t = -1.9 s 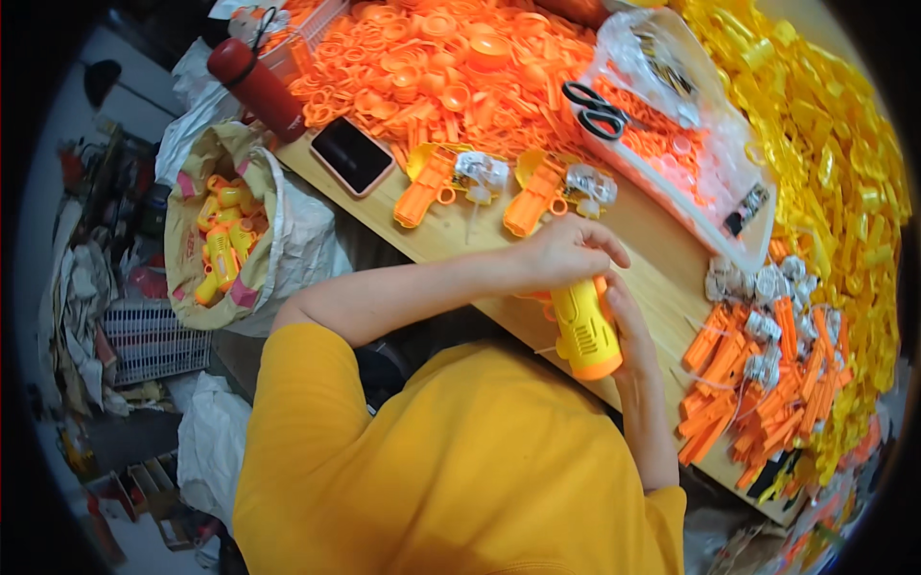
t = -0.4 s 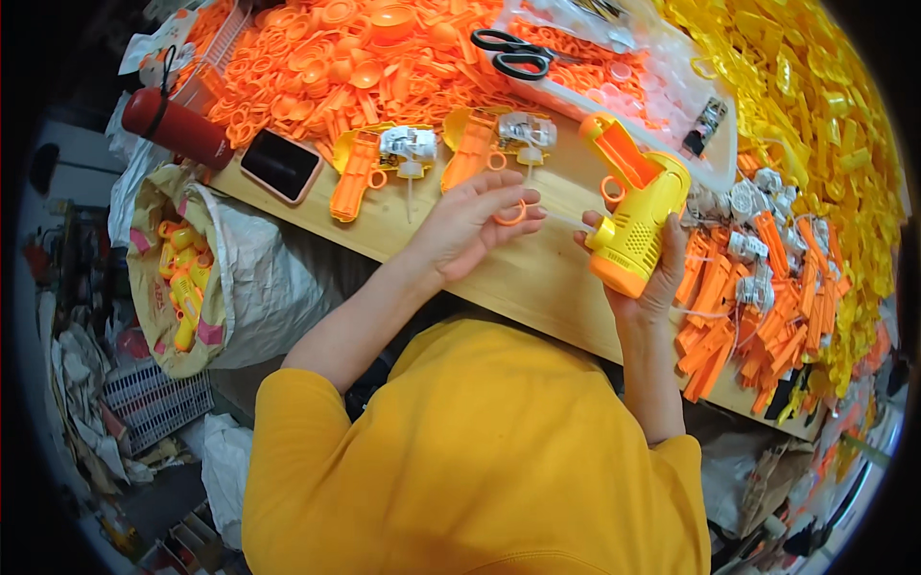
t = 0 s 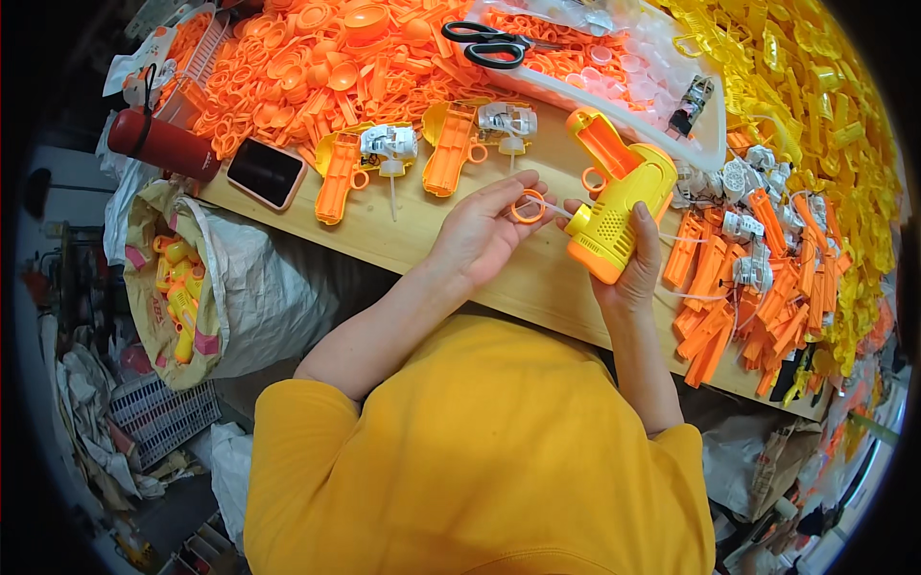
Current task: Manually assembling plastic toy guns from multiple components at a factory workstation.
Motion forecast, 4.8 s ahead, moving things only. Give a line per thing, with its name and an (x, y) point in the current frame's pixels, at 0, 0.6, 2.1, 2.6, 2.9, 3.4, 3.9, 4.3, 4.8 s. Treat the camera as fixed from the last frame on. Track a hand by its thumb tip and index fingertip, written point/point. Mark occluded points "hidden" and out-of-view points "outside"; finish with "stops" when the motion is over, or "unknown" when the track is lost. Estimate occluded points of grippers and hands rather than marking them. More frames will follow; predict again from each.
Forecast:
yellow and orange toy gun: (622, 213) (611, 214) outside outside stops
toy gun half with orange grip and motor: (468, 138) (468, 138) (453, 142) (519, 174) (548, 179) (560, 190) (560, 190) (523, 220) (524, 224)
yellow toy gun shell half: hidden hidden hidden hidden (702, 43) (676, 25) (516, 130) (565, 175) (564, 180)
thin orange ring: (528, 207) (558, 218) hidden hidden hidden hidden hidden hidden hidden
left hand: (514, 180)/(535, 177) (540, 192)/(544, 178) outside (484, 172)/(481, 144) (537, 223)/(548, 169) (555, 113)/(539, 74) (530, 155)/(515, 109) (553, 198)/(555, 146) (556, 204)/(558, 155)
right hand: (643, 202)/(610, 178) (626, 208)/(600, 185) (479, 163)/(481, 105) (569, 199)/(561, 158) (706, 55)/(704, 40) (683, 75)/(683, 50) (540, 251)/(556, 216) (622, 213)/(615, 199) (619, 209)/(609, 198)

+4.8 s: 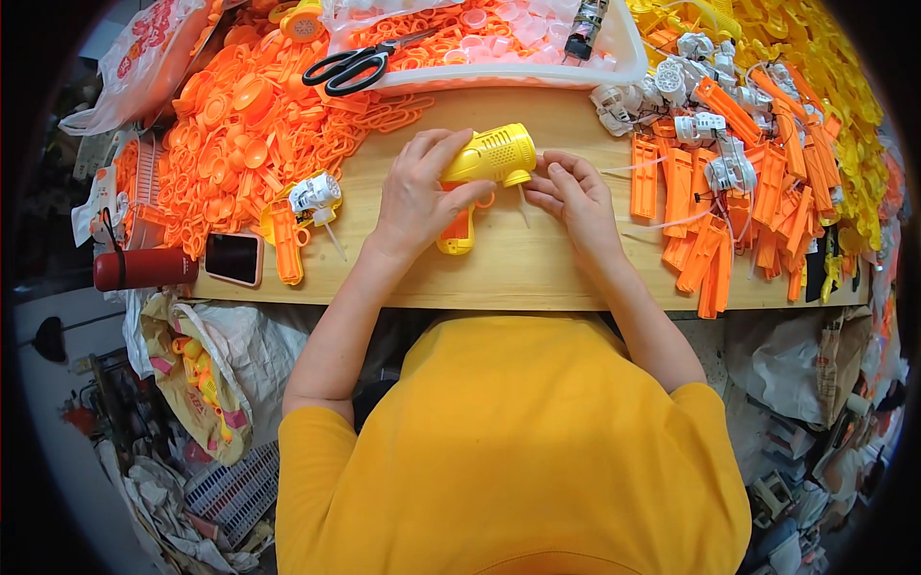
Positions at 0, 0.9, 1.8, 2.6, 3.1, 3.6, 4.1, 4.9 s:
toy gun half with orange grip and motor: (460, 218) (463, 227) (458, 226) (542, 195) (526, 202) (515, 211) (481, 252) (527, 191)
yellow toy gun shell half: (485, 158) (501, 196) (468, 239) (553, 219) (544, 223) (534, 229) (509, 270) (545, 203)
left hand: (484, 186)/(466, 137) (427, 152)/(449, 155) (353, 169)/(392, 190) (495, 205)/(499, 175) (432, 172)/(467, 179) (401, 150)/(445, 188) (361, 166)/(428, 183) (257, 103)/(252, 104)
right hand: (555, 163)/(544, 155) (516, 207)/(538, 156) (524, 186)/(478, 230) (541, 229)/(536, 171) (550, 236)/(543, 165) (527, 250)/(544, 171) (485, 303)/(532, 232) (540, 195)/(540, 149)

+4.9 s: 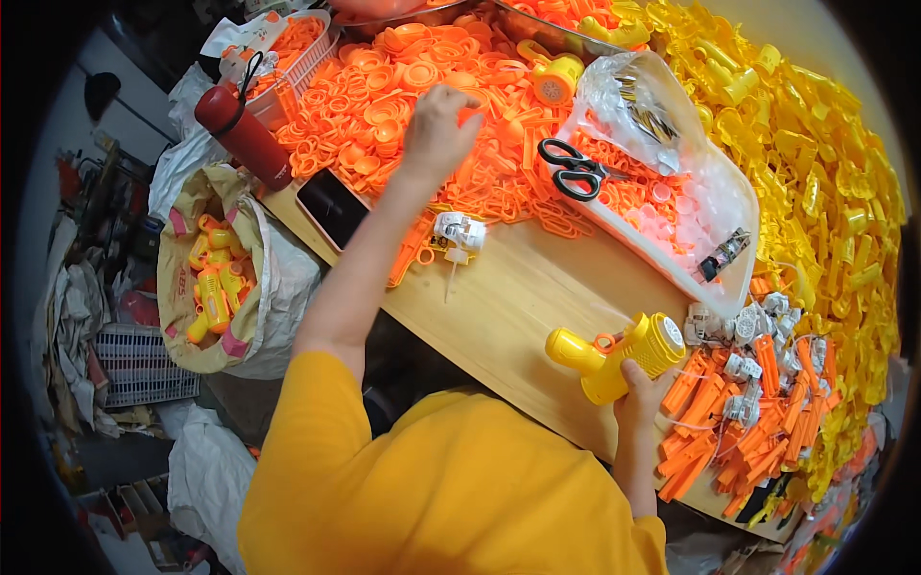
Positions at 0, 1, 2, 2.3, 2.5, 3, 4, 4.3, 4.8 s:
toy gun half with orange grip and motor: (616, 349) (618, 370) (555, 395) (557, 384) (567, 383) (564, 415) (567, 356) (564, 339) (547, 327)
yellow toy gun shell half: (622, 365) (632, 379) (574, 385) (581, 373) (577, 383) (569, 414) (589, 354) (587, 336) (570, 331)
orange nozzle collar: hidden (550, 307) (565, 348) (575, 351) hidden hidden hidden hidden hidden
orange dome cap: hidden hidden hidden hidden hidden hidden hidden (438, 149) (533, 236)
left hand: (478, 115)/(472, 110) (547, 292)/(546, 262) (602, 332)/(594, 325) (609, 327)/(617, 331) (588, 367)/(621, 347) (565, 403)/(616, 386) (513, 158)/(514, 141) (437, 132)/(432, 125) (565, 196)/(557, 206)
right hand: (625, 359)/(641, 325) (628, 368)/(648, 341) (551, 390)/(567, 349) (551, 390)/(571, 343) (552, 392)/(571, 344) (540, 418)/(549, 379) (559, 378)/(609, 326) (558, 360)/(604, 306) (542, 346)/(576, 307)

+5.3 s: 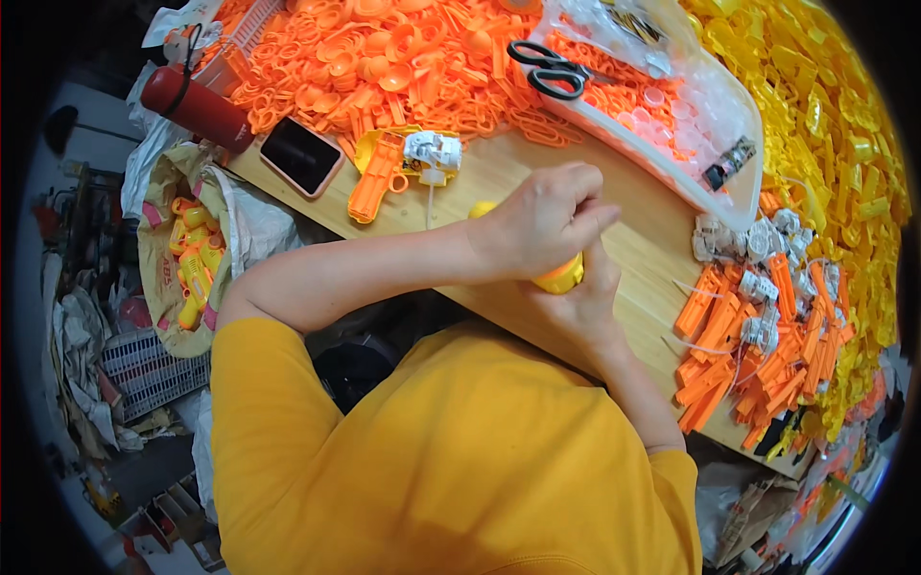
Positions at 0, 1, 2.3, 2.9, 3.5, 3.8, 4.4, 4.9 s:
toy gun half with orange grip and motor: (554, 277) (533, 247) (548, 261) (580, 247) (586, 240) (586, 241) (584, 240) (596, 222)
yellow toy gun shell half: (560, 275) (557, 271) (567, 299) (589, 288) (593, 286) (592, 286) (591, 287) (602, 266)
orange nozzle collar: hidden hidden (552, 356) (573, 334) (576, 331) (576, 332) (573, 331) (576, 313)
orange dome cap: (558, 264) (560, 246) (582, 237) (615, 235) (619, 235) (619, 235) (620, 234) (628, 225)
left hand: (616, 211)/(588, 212) (402, 80)/(381, 80) (534, 178)/(530, 219) (377, 55)/(373, 50) (367, 30)/(360, 23) (375, 32)/(364, 29) (452, 77)/(429, 72) (401, 24)/(405, 29)
right hand: (520, 270)/(558, 225) (523, 269)/(569, 227) (559, 271)/(553, 243) (602, 248)/(587, 236) (604, 250)/(594, 238) (605, 248)/(595, 237) (608, 247)/(593, 239) (639, 256)/(602, 235)

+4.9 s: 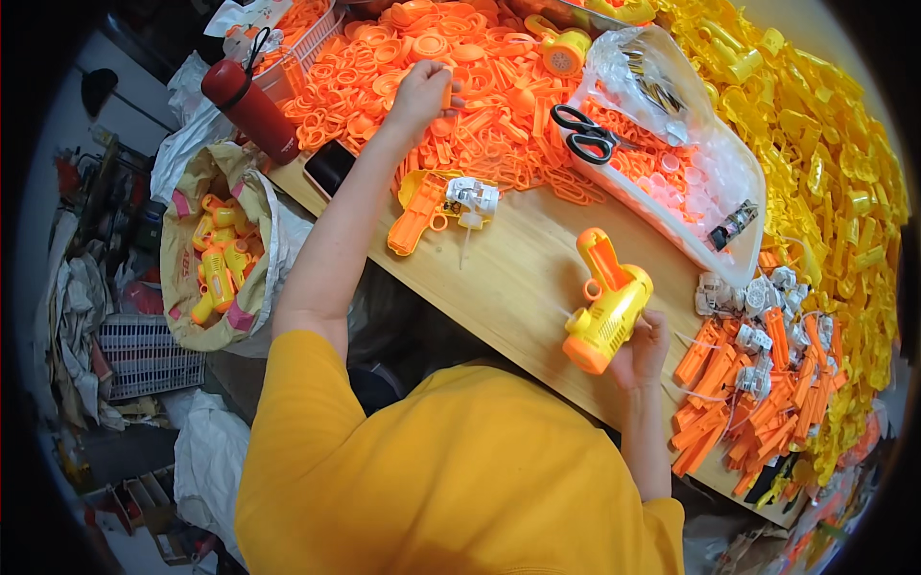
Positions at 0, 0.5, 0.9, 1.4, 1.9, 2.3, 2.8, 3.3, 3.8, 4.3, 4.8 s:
toy gun half with orange grip and motor: (609, 273) (567, 283) (522, 306) (537, 315) (597, 267) (632, 268) (650, 233) (650, 240) (665, 238) (672, 224) (507, 16)
yellow toy gun shell half: (612, 313) (597, 312) (565, 329) (579, 336) (629, 302) (653, 306) (659, 283) (652, 291) (660, 288) (659, 268) (522, 15)
orange nozzle collar: (584, 355) (598, 364) (592, 371) (593, 382) (614, 363) (635, 358) (629, 329) (622, 334) (625, 322) (613, 291) hidden
orange dome cap: (638, 277) (596, 255) (606, 252) (619, 249) (633, 245) (667, 255) (687, 234) (689, 243) (706, 246) (712, 244) hidden
small orange clip: (452, 98) (569, 174) (603, 299) (596, 303) hidden hidden hidden hidden hidden hidden hidden
thin orange ring: hidden hidden hidden hidden hidden hidden (554, 216) (611, 280) (615, 277) (616, 251) hidden
left hand: (452, 70)/(454, 75) (562, 176)/(563, 161) (603, 301)/(599, 291) (599, 300)/(610, 294) (415, 74)/(411, 70) (354, 81)/(345, 79) (549, 222)/(554, 208) (604, 276)/(608, 251) (635, 350)/(625, 265) (629, 321)/(625, 237) (530, 24)/(480, 7)
right hand: (645, 305)/(613, 286) (639, 296)/(583, 283) (629, 277)/(550, 292) (608, 302)/(576, 276) (668, 285)/(616, 268) (684, 300)/(648, 275) (685, 281)/(654, 250) (673, 286)/(641, 257) (673, 285)/(646, 255) (663, 268)/(647, 242) (594, 281)/(620, 265)

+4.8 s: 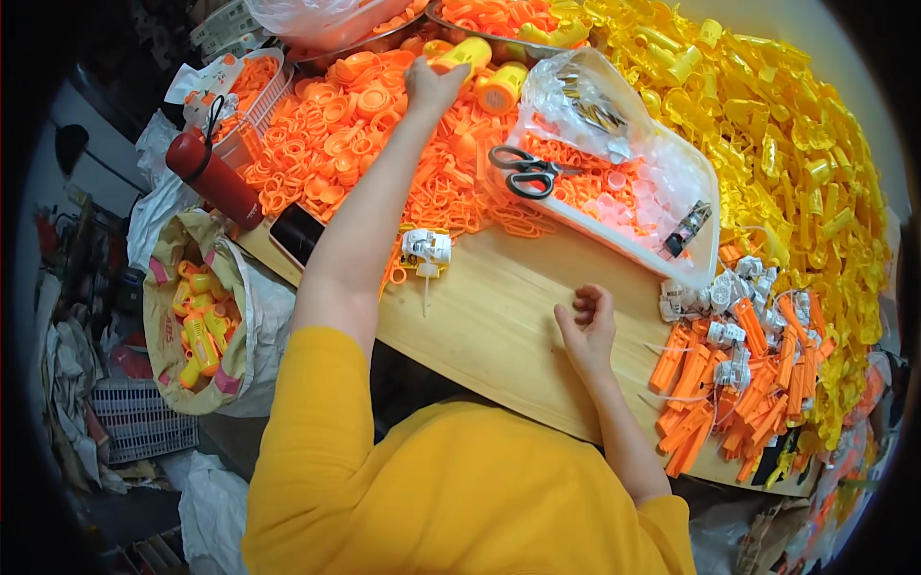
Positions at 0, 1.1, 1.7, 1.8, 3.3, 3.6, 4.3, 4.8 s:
toy gun half with orange grip and motor: (410, 254) (532, 313) (579, 322) (579, 322) (533, 346) (532, 348) (551, 346) (585, 309)
yellow toy gun shell half: hidden hidden (740, 191) (744, 183) (583, 322) (580, 324) (590, 341) (613, 312)
left hand: (471, 66)/(424, 53) (535, 350)/(549, 304) (583, 364)/(601, 315) (582, 364)/(599, 315) (566, 337)/(582, 298) (561, 339)/(582, 300) (564, 272)/(572, 281) (577, 313)/(582, 296)
right hand: (559, 309)/(582, 289) (716, 237)/(725, 227) (734, 207)/(736, 214) (744, 206)/(742, 215) (628, 343)/(618, 338) (622, 339)/(613, 334) (587, 359)/(621, 325) (648, 320)/(626, 311)

